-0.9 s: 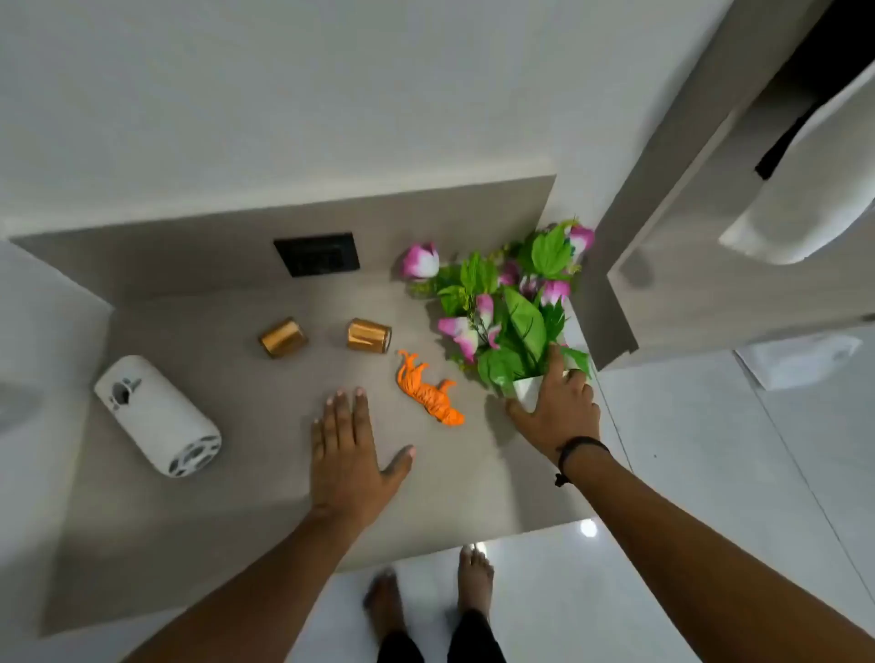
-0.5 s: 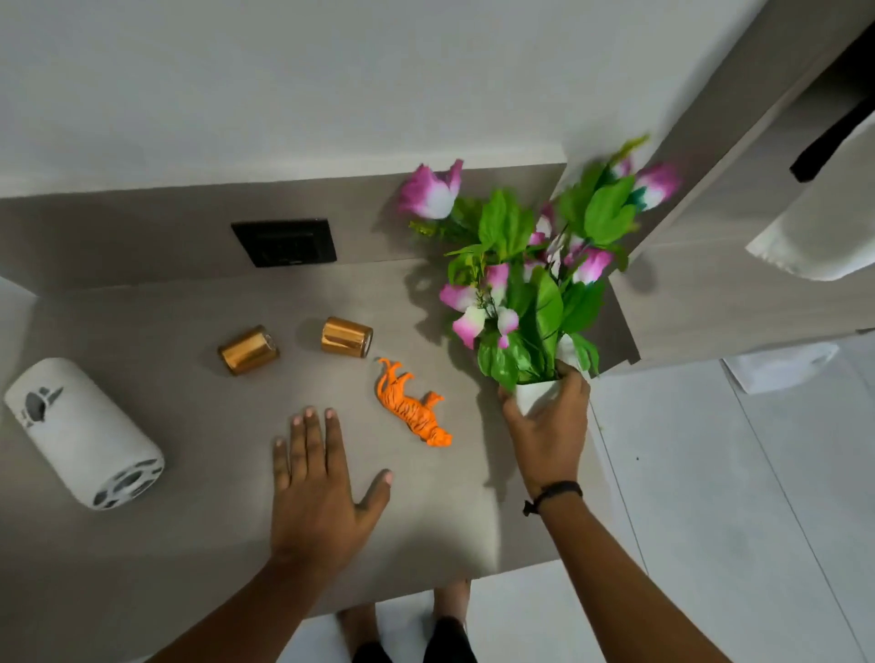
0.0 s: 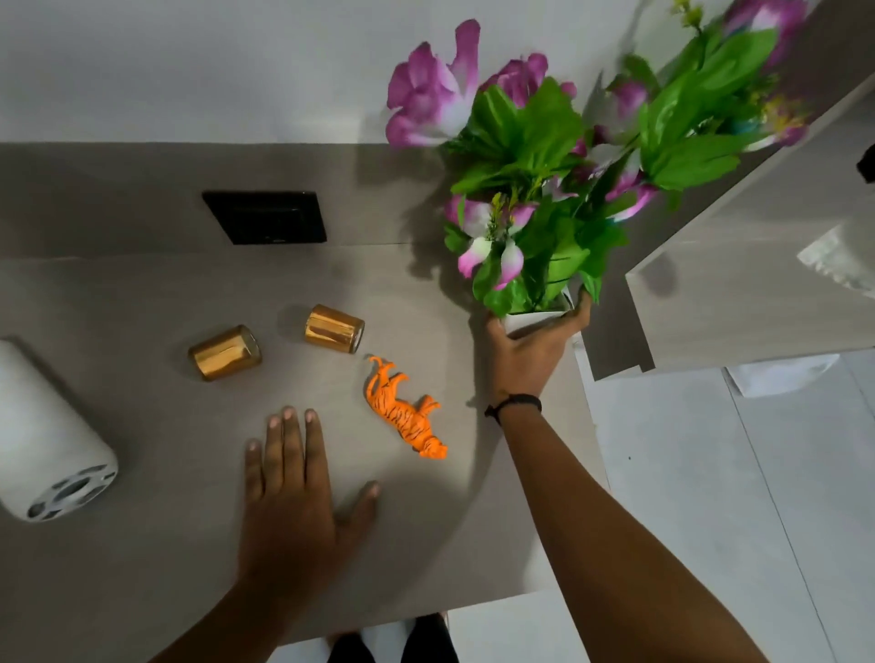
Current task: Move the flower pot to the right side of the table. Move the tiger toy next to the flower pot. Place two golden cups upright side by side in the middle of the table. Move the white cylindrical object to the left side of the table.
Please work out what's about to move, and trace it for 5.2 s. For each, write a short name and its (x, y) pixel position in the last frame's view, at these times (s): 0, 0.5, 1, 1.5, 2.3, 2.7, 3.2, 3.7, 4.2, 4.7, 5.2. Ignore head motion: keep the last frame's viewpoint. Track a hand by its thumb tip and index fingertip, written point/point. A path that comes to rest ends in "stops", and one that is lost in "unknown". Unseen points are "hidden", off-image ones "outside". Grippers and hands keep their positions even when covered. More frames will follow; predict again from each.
white pot of pink artificial flowers: (554, 219) (530, 227) stops
orange tiger toy: (403, 414) (403, 414) (405, 371) (424, 276) (425, 284) stops
golden candle cup: (224, 353) (224, 353) (224, 353) (224, 353) (200, 324) (208, 304) (207, 292) (197, 282) stops
golden candle cup: (334, 329) (334, 329) (334, 329) (334, 329) (320, 328) (324, 302) (332, 280) (322, 275) stops
white cylindrical air freshener: (41, 437) (41, 437) (41, 437) (41, 437) (41, 437) (41, 437) (41, 437) (16, 416) outside outside outside
left hand: (365, 483)/(304, 417) (369, 485)/(305, 416) (370, 484)/(303, 417) (370, 486)/(306, 418) (237, 342)/(180, 295) (238, 317)/(205, 292) (244, 302)/(198, 285) (81, 411)/outside (77, 370)/outside (58, 301)/outside (114, 375)/(0, 393)
right hand: (493, 312)/(580, 282) (472, 368)/(542, 351) (431, 409)/(425, 381) (419, 290)/(429, 284) (333, 337)/(335, 295) (316, 324)/(336, 288) (315, 303)/(354, 263) (318, 427)/(341, 368) (300, 474)/(331, 403) stops

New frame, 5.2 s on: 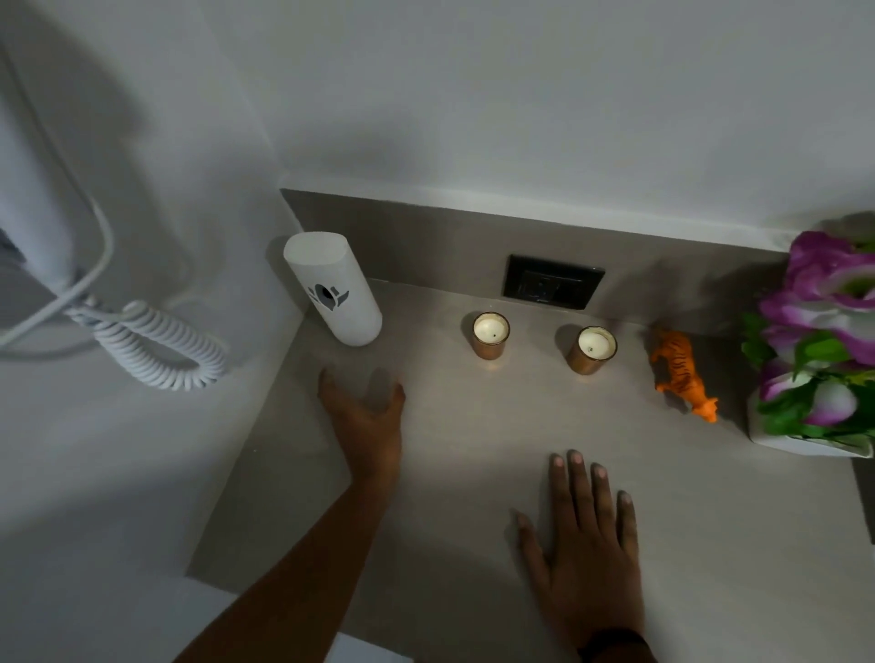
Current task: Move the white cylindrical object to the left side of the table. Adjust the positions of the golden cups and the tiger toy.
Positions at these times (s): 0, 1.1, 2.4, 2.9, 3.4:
left hand: (401, 380)/(331, 370) (452, 363)/(405, 344) (521, 416)/(445, 367) (519, 432)/(450, 377) (524, 437)/(460, 376)
right hand: (526, 520)/(566, 461) (551, 460)/(616, 436) (637, 435)/(689, 438) (673, 381)/(688, 391) (732, 471)/(815, 501)

